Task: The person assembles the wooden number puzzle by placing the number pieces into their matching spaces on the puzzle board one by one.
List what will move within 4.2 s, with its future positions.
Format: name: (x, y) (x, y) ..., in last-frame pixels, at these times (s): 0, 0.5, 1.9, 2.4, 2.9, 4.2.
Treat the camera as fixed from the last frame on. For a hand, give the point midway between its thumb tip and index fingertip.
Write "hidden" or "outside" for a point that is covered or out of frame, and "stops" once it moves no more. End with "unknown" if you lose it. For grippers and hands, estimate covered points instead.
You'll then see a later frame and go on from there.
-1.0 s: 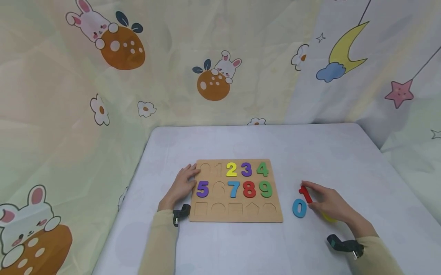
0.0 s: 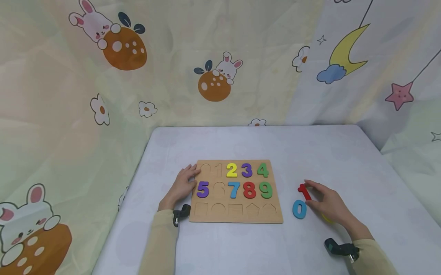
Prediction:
red number 1 piece: (304, 191) (304, 191) (283, 172) (263, 169) (247, 171) (224, 170)
right hand: (309, 193) (307, 192) (284, 172) (263, 169) (246, 171) (222, 171)

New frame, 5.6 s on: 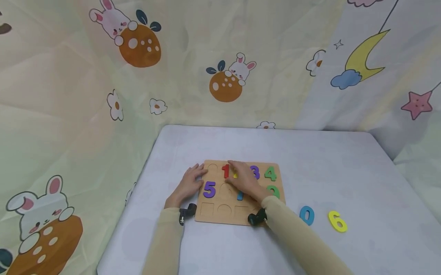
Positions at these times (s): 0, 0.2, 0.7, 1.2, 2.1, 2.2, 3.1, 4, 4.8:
yellow number 6 piece: (338, 222) (338, 222) (338, 222) (338, 222) (338, 222) (338, 220) (336, 216) (324, 197) (281, 178)
right hand: (228, 170) (234, 171) (269, 178) (299, 188) (333, 213) (335, 217) (336, 216) (327, 196) (281, 178)

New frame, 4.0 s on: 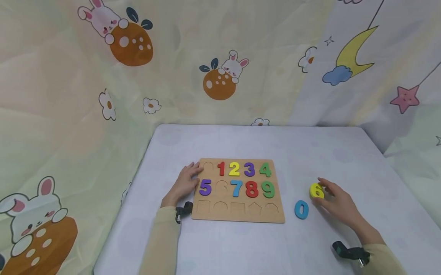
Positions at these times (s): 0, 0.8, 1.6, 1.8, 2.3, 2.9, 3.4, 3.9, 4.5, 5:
yellow number 6 piece: (317, 192) (275, 175) (249, 175) (241, 178) (229, 188) (221, 191) stops
right hand: (320, 191) (276, 175) (248, 175) (241, 178) (227, 187) (219, 192) (220, 192) (233, 186) (286, 184) (304, 205)

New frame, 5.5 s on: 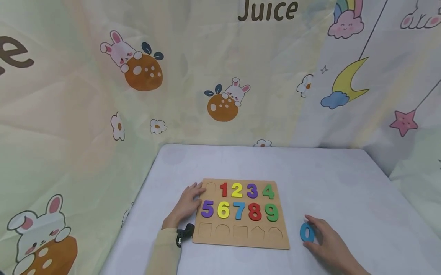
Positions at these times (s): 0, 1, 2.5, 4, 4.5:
blue number 0 piece: (307, 233) (297, 217) (247, 193) (213, 190) (209, 189)
right hand: (307, 232) (300, 216) (246, 193) (214, 188) (209, 187)

